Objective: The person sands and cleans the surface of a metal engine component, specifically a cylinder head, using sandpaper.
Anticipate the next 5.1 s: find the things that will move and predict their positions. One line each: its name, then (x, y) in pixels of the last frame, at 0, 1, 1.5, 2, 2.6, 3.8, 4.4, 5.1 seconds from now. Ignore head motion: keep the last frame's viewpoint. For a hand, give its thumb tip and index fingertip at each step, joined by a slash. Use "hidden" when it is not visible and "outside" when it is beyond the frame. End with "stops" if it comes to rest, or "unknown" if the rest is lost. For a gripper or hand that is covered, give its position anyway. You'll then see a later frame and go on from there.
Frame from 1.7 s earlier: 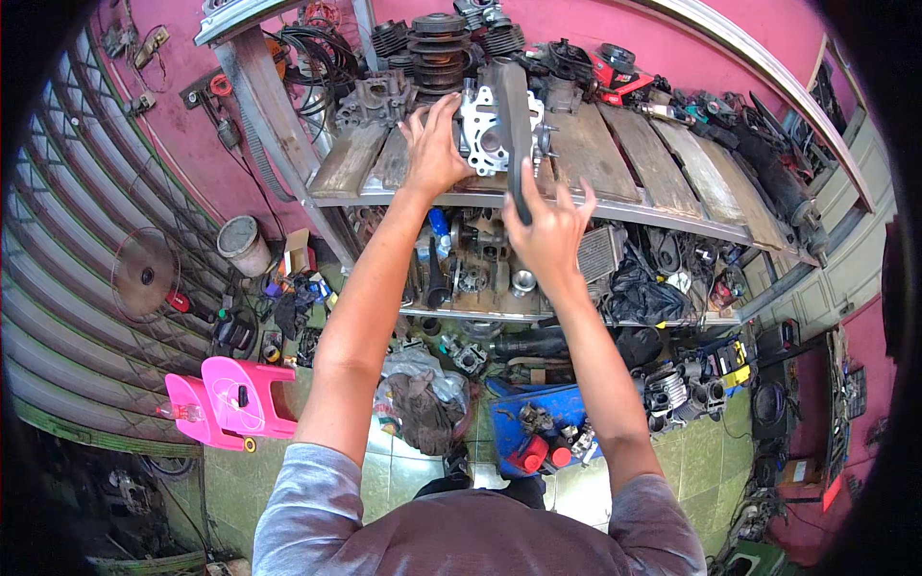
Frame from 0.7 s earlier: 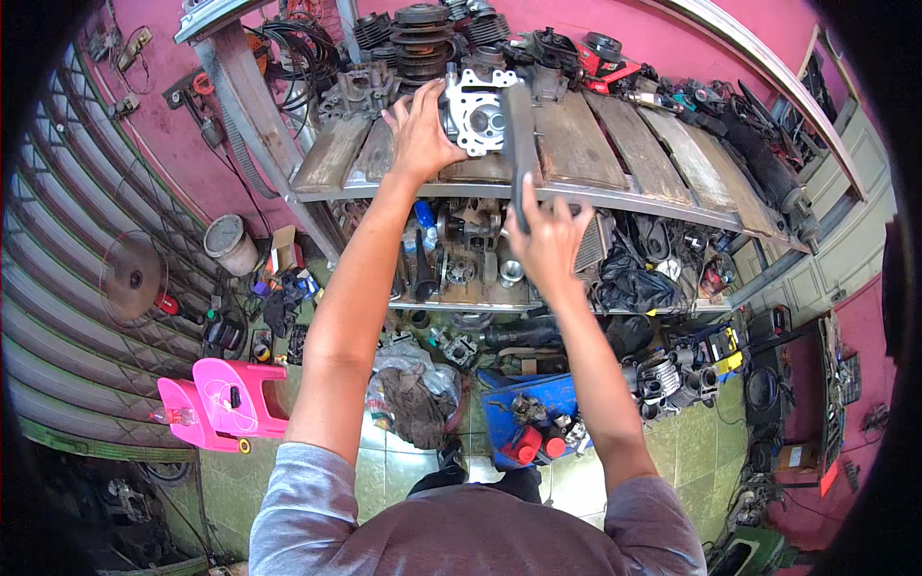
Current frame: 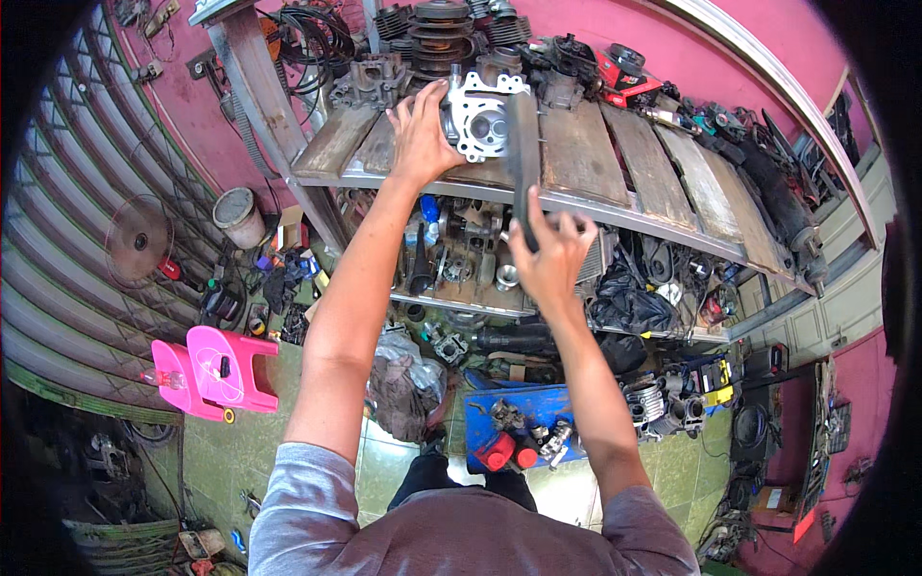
silver cylinder head: (486, 117) (491, 115) (491, 131) (488, 129) (494, 118) (483, 128) (506, 130) (502, 126)
long-handled wire brush: (524, 170) (543, 168) (515, 160) (508, 166) (520, 153) (525, 170) (466, 190) (466, 197)
left hand: (464, 150)/(445, 82) (473, 150)/(449, 81) (455, 157)/(449, 94) (472, 96)/(449, 78) (478, 89)/(470, 73) (476, 155)/(465, 98) (464, 146)/(461, 103) (477, 146)/(466, 100)
right hand: (515, 226)/(530, 189) (524, 231)/(543, 200) (498, 218)/(516, 182) (495, 225)/(512, 189) (505, 209)/(523, 173) (504, 228)/(520, 189) (449, 251)/(472, 212) (458, 265)/(472, 222)

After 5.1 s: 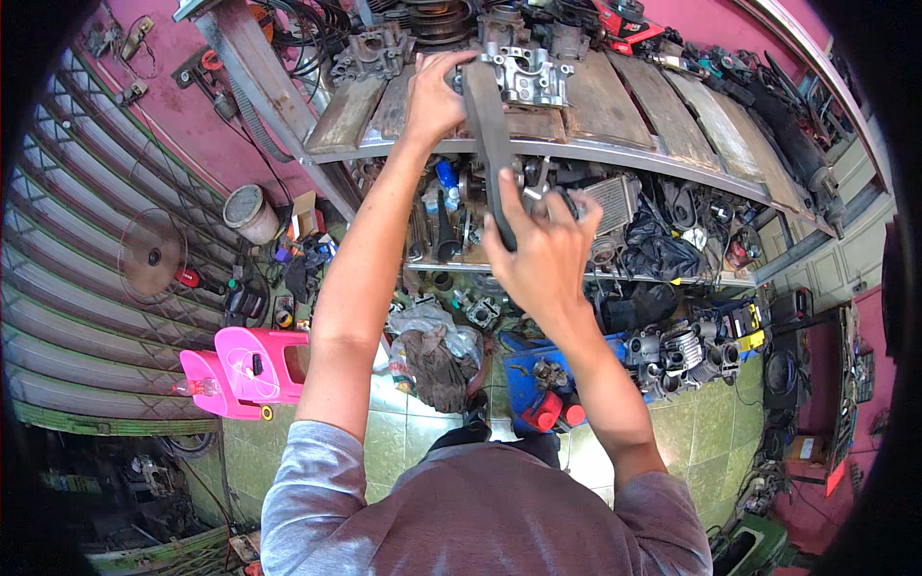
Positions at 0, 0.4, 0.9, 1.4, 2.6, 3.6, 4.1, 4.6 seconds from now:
long-handled wire brush: (494, 148) (495, 150) (524, 106) (519, 141) (524, 171) (552, 113) (560, 137) (578, 141)
left hand: (492, 99)/(475, 56) (485, 98)/(469, 54) (486, 121)/(470, 69) (479, 123)/(471, 70) (484, 118)/(474, 64) (499, 110)/(482, 54) (492, 114)/(475, 59) (496, 118)/(477, 63)
right hand: (494, 219)/(504, 173) (498, 221)/(508, 172) (527, 180)/(538, 134) (521, 213)/(528, 169) (520, 228)/(538, 186) (534, 183)/(550, 139) (552, 198)/(568, 157) (569, 200)/(588, 159)

